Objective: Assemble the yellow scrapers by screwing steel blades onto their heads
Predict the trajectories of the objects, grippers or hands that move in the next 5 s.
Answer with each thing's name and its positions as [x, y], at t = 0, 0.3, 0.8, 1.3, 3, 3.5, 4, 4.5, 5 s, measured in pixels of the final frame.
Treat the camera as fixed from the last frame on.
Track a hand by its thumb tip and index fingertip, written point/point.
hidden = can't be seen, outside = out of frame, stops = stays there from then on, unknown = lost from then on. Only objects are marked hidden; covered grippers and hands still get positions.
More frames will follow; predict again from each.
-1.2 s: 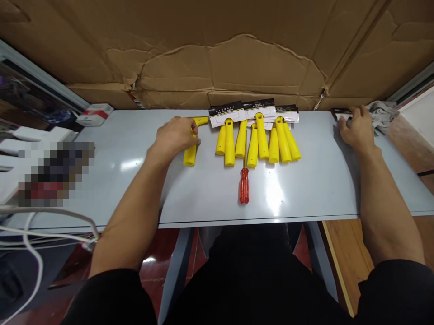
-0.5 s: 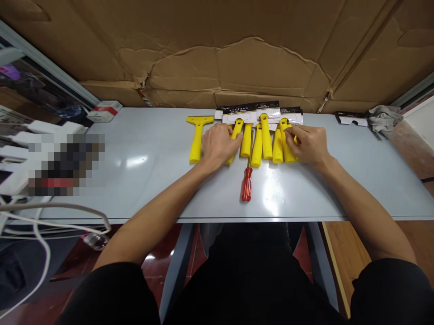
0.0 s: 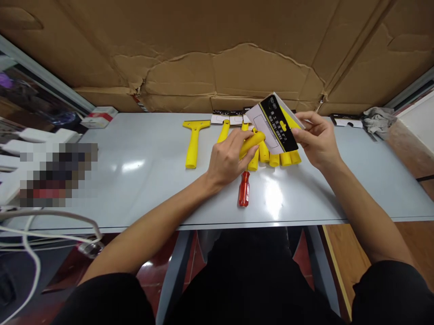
yellow scraper: [258, 138] [263, 136] [296, 129] [298, 125] [158, 118] [169, 148] [172, 153] stops
yellow scraper: [224, 130] [224, 130] [224, 130] [224, 130] [224, 130] [224, 130] [224, 130] [213, 116] [268, 130]
black and white packaging card: [271, 125] [266, 133] [271, 141] [262, 145] hidden [342, 121] [343, 121] [347, 121] [356, 121]
black and white packaging card: [226, 118] [226, 118] [226, 118] [226, 118] [226, 118] [226, 118] [226, 118] [217, 98] [288, 125]
left hand: [256, 146]/[254, 139] [264, 151]/[248, 121] [265, 154]/[259, 140] [269, 153]/[257, 139] [180, 130]/[163, 115] [174, 154]/[170, 143] [211, 136]/[208, 129] [218, 124]/[211, 116] [258, 146]/[262, 126]
right hand: [292, 128]/[291, 116] [286, 137]/[292, 136] [320, 116]/[319, 123] [324, 114]/[325, 121] unknown

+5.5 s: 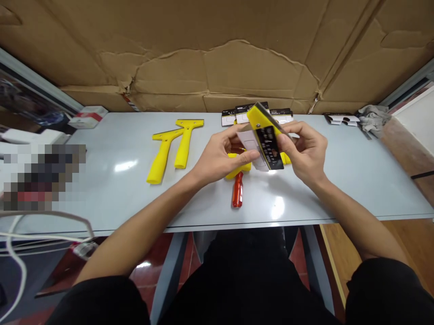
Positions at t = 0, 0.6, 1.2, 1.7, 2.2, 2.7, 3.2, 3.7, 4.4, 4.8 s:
yellow scraper: [254, 144] [306, 105] [210, 117] [210, 120] [203, 126] [201, 137] [197, 125] stops
yellow scraper: [237, 137] [237, 137] [237, 137] [237, 137] [237, 137] [237, 137] [231, 133] [229, 96] [256, 132] [255, 137]
black and white packaging card: [263, 148] [234, 136] [237, 128] [322, 120] [354, 117] [351, 117] [344, 118] [344, 118] hidden hidden
black and white packaging card: hidden hidden hidden [230, 117] [230, 117] [230, 117] [231, 117] [242, 48] [270, 121] [251, 137]
left hand: [264, 161]/[260, 135] [250, 143]/[239, 140] [243, 129]/[229, 138] [230, 134]/[235, 127] [211, 132]/[212, 123] [207, 144]/[213, 141] [230, 140]/[231, 126] [233, 134]/[218, 92] [254, 151]/[252, 123] [258, 154]/[247, 132]
right hand: [279, 136]/[277, 136] [344, 95]/[344, 113] [259, 159]/[259, 144] unknown

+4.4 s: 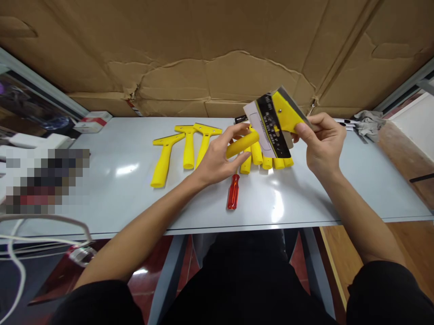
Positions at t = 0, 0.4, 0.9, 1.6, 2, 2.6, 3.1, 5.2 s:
yellow scraper: [255, 136] [253, 141] [304, 107] [287, 111] [292, 111] [298, 112] [273, 129] [202, 147]
black and white packaging card: [269, 125] [248, 142] [252, 141] [230, 126] [233, 129] [239, 137] [213, 146] [346, 116]
left hand: [253, 155]/[251, 128] [257, 157]/[246, 136] [251, 146]/[245, 129] [239, 133]/[239, 121] [239, 135]/[236, 121] [242, 144]/[241, 125] [248, 164]/[253, 131] [201, 160]/[213, 155]
right hand: [297, 125]/[298, 127] [284, 139]/[289, 135] [347, 99]/[343, 109] [323, 110]/[323, 117] [330, 109]/[331, 117] [339, 106]/[338, 118] [304, 123]/[309, 128] [359, 108]/[361, 109]

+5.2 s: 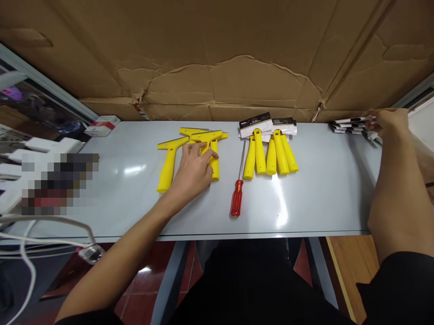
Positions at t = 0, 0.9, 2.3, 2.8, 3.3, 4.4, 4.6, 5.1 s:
yellow scraper: [259, 146] [259, 146] [248, 132] [258, 147] [259, 147] [256, 144] [257, 145] [262, 159]
black and white packaging card: [256, 125] [256, 125] [262, 109] [276, 144] [278, 150] [273, 146] [274, 148] [259, 164]
left hand: [205, 165]/[217, 159] [252, 154]/[250, 146] [254, 141]/[238, 133] [260, 160]/[241, 137] [260, 161]/[245, 143] [259, 156]/[241, 143] [260, 159]/[242, 143] [264, 173]/[257, 143]

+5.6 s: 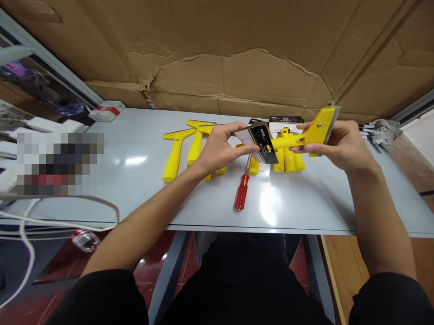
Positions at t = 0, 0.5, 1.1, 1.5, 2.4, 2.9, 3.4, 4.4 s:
yellow scraper: [288, 141] [299, 129] [276, 139] [241, 118] [242, 120] [240, 124] [192, 138] [184, 146]
yellow scraper: [290, 149] [290, 149] [290, 149] [290, 149] [290, 149] [290, 149] [290, 149] [299, 132]
black and white packaging card: [259, 143] [256, 141] [263, 158] [251, 131] [372, 109] [366, 115] [357, 123] hidden
black and white packaging card: [287, 124] [287, 124] [287, 124] [287, 124] [287, 124] [287, 124] [287, 124] [300, 103]
left hand: [265, 151]/[256, 139] [265, 156]/[259, 134] [270, 164]/[265, 157] [260, 135]/[245, 138] [253, 144]/[252, 128] [244, 137]/[248, 129] [200, 142]/[196, 130] [240, 132]/[242, 135]
right hand: [303, 151]/[299, 131] [319, 124]/[324, 114] [296, 133]/[302, 130] [270, 165]/[269, 153] [392, 101]/[400, 102] unknown

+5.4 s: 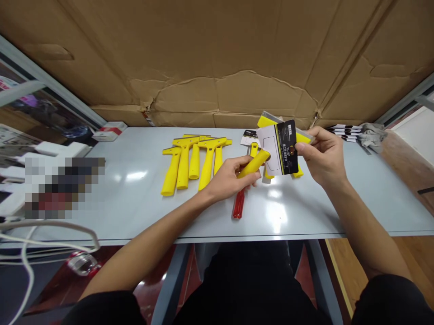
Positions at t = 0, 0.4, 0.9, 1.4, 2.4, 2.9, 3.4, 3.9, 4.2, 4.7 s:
yellow scraper: [264, 156] [255, 161] [248, 160] [255, 153] [224, 125] [224, 130] [220, 127] [188, 144] [189, 153] [185, 159]
yellow scraper: [288, 154] [288, 154] [288, 154] [288, 154] [288, 154] [288, 154] [288, 154] [288, 154] [288, 154] [305, 139]
black and white packaging card: [278, 148] [256, 163] [254, 166] [238, 154] [242, 160] [344, 96] [344, 112] [344, 125] hidden hidden
black and white packaging card: hidden [281, 136] [281, 136] [281, 136] [281, 136] [281, 136] [281, 136] [281, 136] [281, 136] [298, 121]
left hand: [266, 177]/[262, 168] [263, 172]/[255, 160] [261, 184]/[256, 160] [252, 164]/[242, 146] [257, 170]/[245, 160] [252, 155]/[250, 148] [224, 146]/[232, 141] [199, 148]/[199, 144] [202, 153]/[196, 148] [232, 149]/[232, 146]
right hand: [292, 147]/[299, 144] [271, 169]/[288, 168] [273, 167]/[285, 165] [282, 161]/[295, 160] [276, 169]/[266, 153] [352, 108]/[365, 97] unknown

